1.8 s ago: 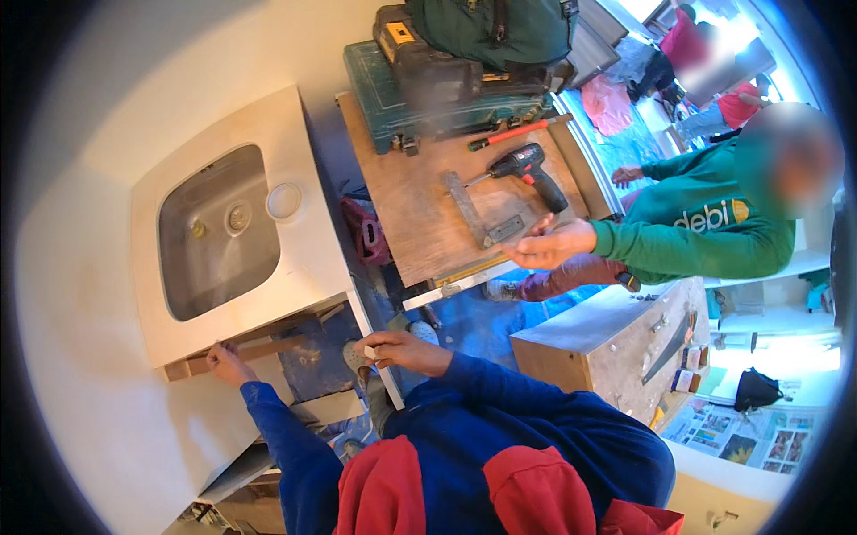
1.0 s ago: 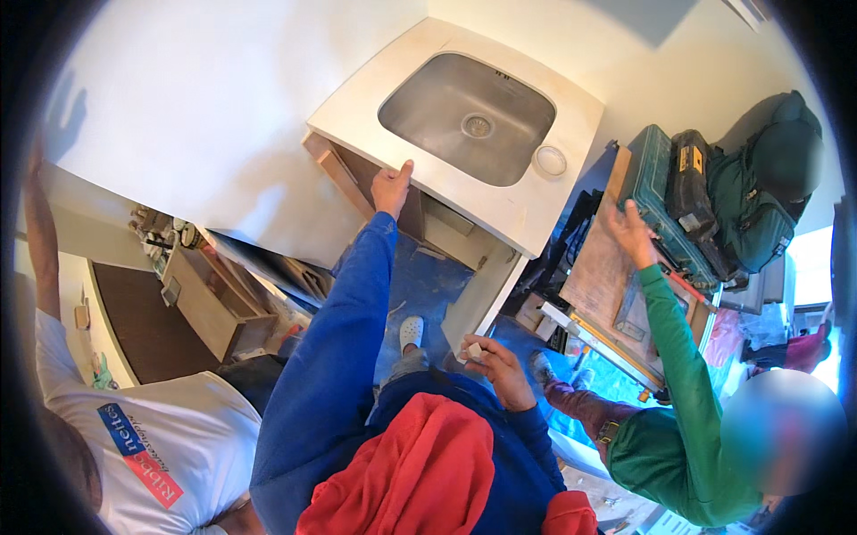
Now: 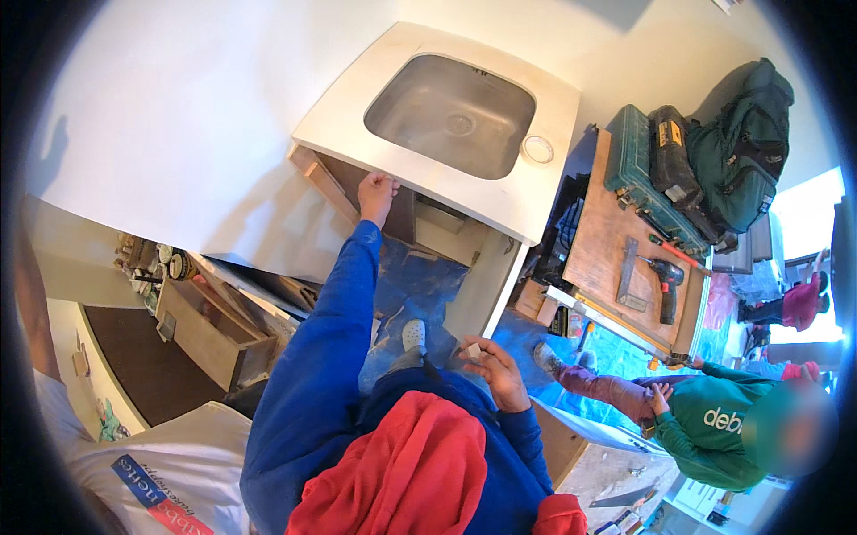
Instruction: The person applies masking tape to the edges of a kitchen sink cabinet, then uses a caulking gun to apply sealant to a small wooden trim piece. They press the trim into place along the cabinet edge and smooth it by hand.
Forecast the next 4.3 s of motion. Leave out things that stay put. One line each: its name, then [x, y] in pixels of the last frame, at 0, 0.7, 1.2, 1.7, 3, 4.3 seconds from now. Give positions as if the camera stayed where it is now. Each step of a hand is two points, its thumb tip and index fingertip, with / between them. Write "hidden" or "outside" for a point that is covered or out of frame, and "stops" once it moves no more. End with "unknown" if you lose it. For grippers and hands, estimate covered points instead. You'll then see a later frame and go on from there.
small white trim piece: [473, 352] [472, 346] [487, 346] [501, 339] [493, 339] [475, 349]
left hand: [389, 175]/[391, 179] [398, 176]/[395, 180] [388, 175]/[383, 180] [384, 176]/[381, 180] [378, 26]/[381, 52] [247, 143]/[235, 138]
right hand: [484, 354]/[468, 339] [485, 350]/[469, 336] [497, 350]/[483, 335] [512, 344]/[498, 330] [502, 339]/[488, 330] [471, 346]/[472, 342]

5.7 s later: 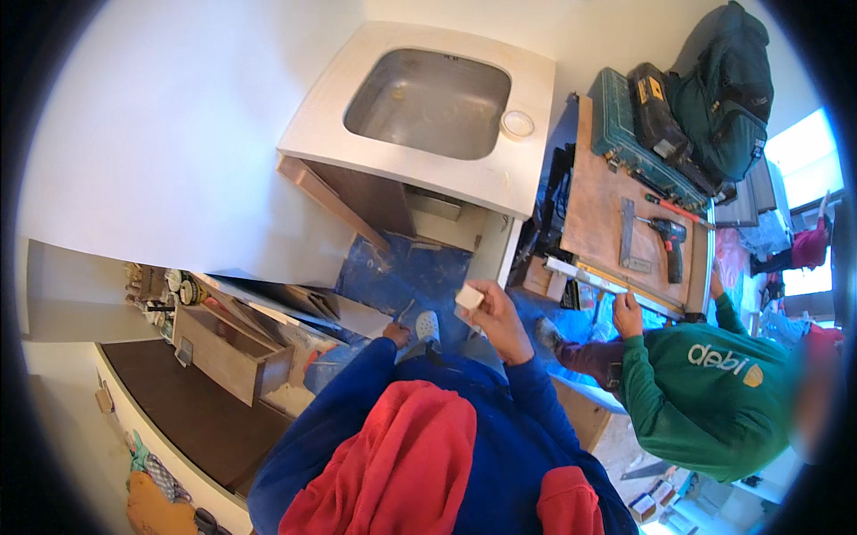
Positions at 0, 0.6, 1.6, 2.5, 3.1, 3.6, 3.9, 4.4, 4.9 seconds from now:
small white trim piece: [469, 297] [467, 290] [468, 270] [431, 285] [435, 276] [428, 279] stops
left hand: [409, 329]/[410, 333] [405, 335]/[404, 340] [395, 335]/[393, 344] [389, 327]/[384, 332] [378, 320]/[374, 326] stops
right hand: [471, 312]/[465, 288] [470, 297]/[460, 285] [471, 289]/[467, 258] [434, 280]/[425, 278] [429, 284]/[438, 264] [414, 286]/[428, 267] [416, 291]/[429, 272] [432, 292]/[436, 274] [430, 291]/[431, 271]

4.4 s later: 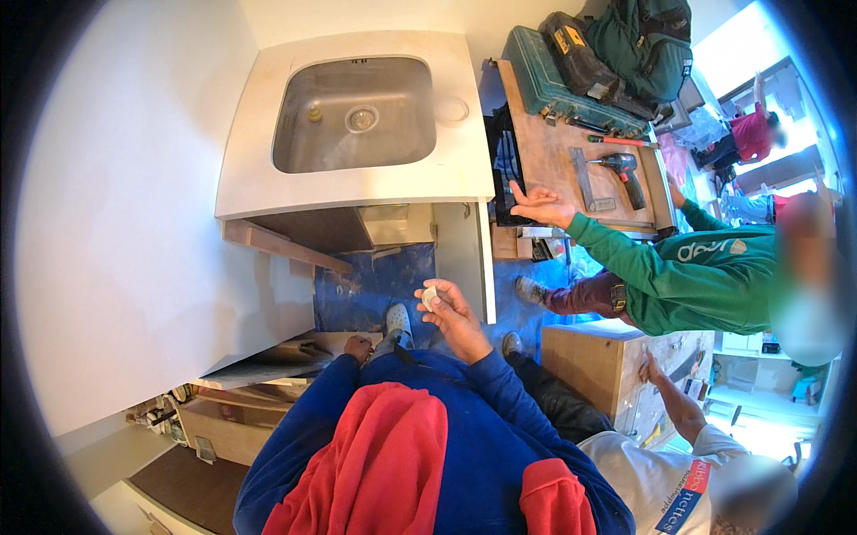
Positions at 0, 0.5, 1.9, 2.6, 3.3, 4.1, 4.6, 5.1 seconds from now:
small white trim piece: [430, 297] [428, 295] [492, 278] [462, 318] hidden hidden hidden hidden
white-edged cabinet door: [465, 257] [465, 257] [465, 257] [465, 257] [449, 250] [450, 249] [451, 246] [442, 258]
left hand: [372, 339]/[371, 345] [369, 341]/[370, 346] [375, 392]/[376, 382] [344, 474]/[383, 459] [425, 294]/[422, 285] [424, 294]/[420, 284] [444, 267]/[437, 261] [464, 223]/[447, 228]
right hand: [431, 304]/[427, 285] [429, 304]/[423, 285] [484, 276]/[487, 266] [462, 320]/[465, 312] [469, 272]/[467, 242] [462, 282]/[456, 260] [452, 300]/[452, 287] [445, 310]/[445, 294]

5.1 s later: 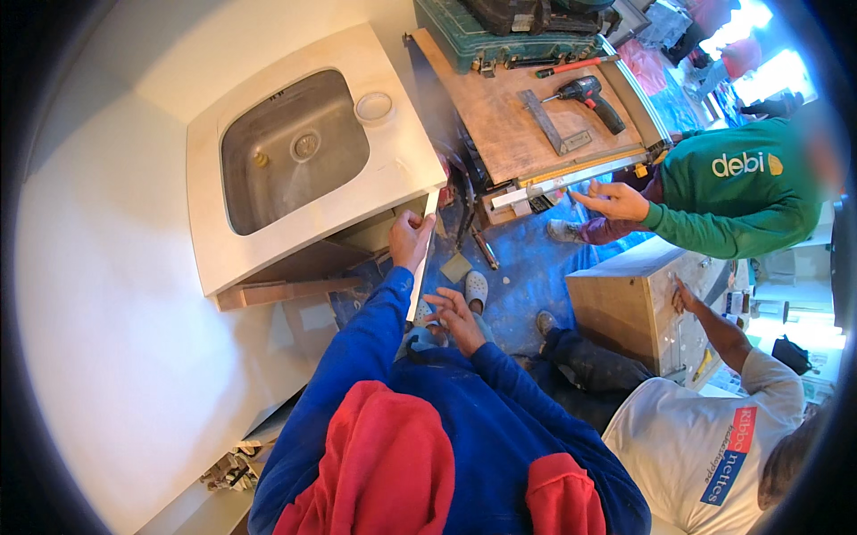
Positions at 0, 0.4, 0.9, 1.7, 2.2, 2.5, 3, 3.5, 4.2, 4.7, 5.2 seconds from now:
small white trim piece: hidden hidden hidden hidden [461, 313] [458, 305] [458, 296] [473, 290] [463, 251] [456, 224] [442, 200]
white-edged cabinet door: [422, 258] [427, 248] [435, 214] [421, 232] [423, 233] [425, 238] [425, 246] [441, 235] [451, 219] [450, 202] [451, 176]
left hand: [432, 215]/[418, 226] [434, 207]/[420, 214] [441, 207]/[426, 206] [420, 270]/[407, 249] [418, 262]/[406, 265] [412, 284]/[406, 264] [402, 240]/[400, 243] [430, 248]/[426, 254] [400, 248]/[394, 258] [381, 237]/[382, 253] [390, 246]/[384, 252]
right hand: [440, 310]/[438, 292] [432, 311]/[429, 289] [434, 313]/[431, 292] [448, 299]/[445, 286] [460, 298]/[454, 286] [458, 293]/[450, 277] [456, 282]/[447, 271] [475, 274]/[462, 261] [471, 241]/[460, 242] [457, 225]/[450, 218] [451, 197]/[443, 194]

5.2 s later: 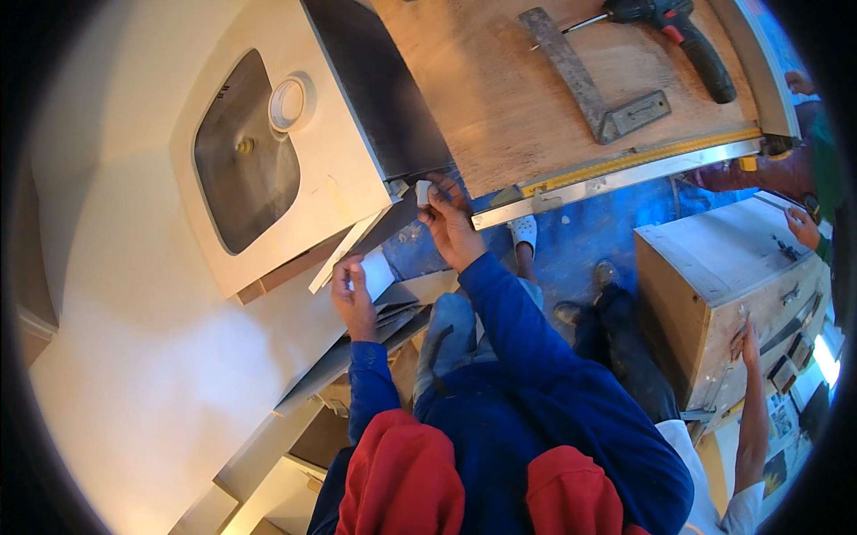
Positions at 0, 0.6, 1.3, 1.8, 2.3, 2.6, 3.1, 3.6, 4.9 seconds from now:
small white trim piece: [423, 193] [395, 193] [388, 198] [389, 197] [385, 198] [387, 199] [387, 199] [386, 200] [380, 201]
white-edged cabinet door: [362, 241] [357, 212] [357, 212] hidden hidden hidden hidden hidden hidden
left hand: [358, 265]/[361, 262] [419, 348]/[421, 351] [425, 347]/[422, 350] [431, 350]/[425, 350] [426, 348]/[423, 352] [427, 348]/[423, 351] [417, 344]/[414, 344] [363, 192]/[362, 215] [372, 183]/[360, 202]
right hand: [434, 189]/[428, 179] [406, 185]/[408, 181] [392, 193]/[395, 185] [397, 203]/[397, 186] [395, 206]/[393, 188] [393, 212]/[389, 189] [393, 211]/[391, 187] [388, 213]/[388, 189] [395, 211]/[390, 202]

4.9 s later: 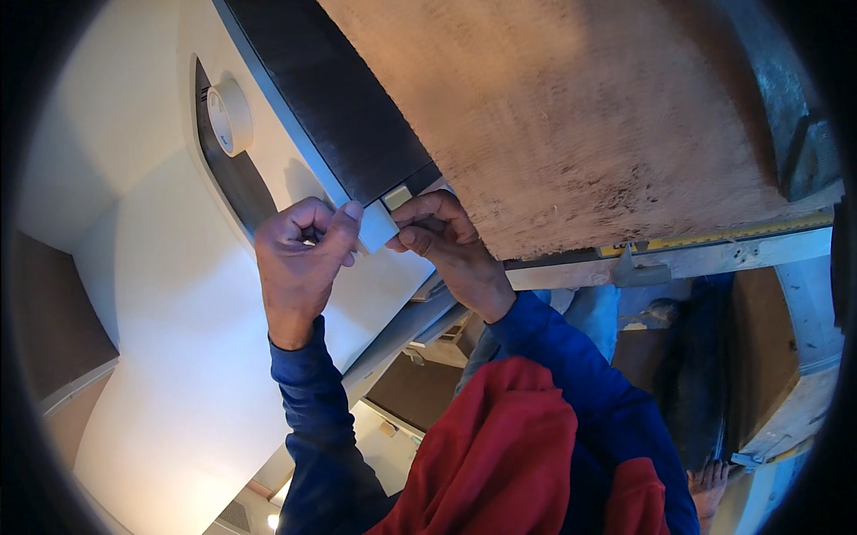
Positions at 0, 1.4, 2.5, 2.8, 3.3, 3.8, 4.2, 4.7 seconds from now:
small white trim piece: [376, 226] [379, 220] [387, 227] [385, 222] [389, 221] [390, 218] [397, 199] hidden
left hand: [355, 207]/[344, 238] [330, 225]/[338, 243] [373, 238]/[347, 250] [373, 225]/[346, 240] [368, 203]/[343, 235] [370, 201]/[347, 231] [380, 187]/[360, 207] [397, 171]/[384, 181]
right hand: [402, 236]/[398, 218] [379, 245]/[403, 210] [389, 260]/[410, 224] [387, 248]/[407, 216] [411, 253]/[409, 212] [426, 281]/[376, 239] [436, 251]/[406, 214] [445, 247]/[421, 207]

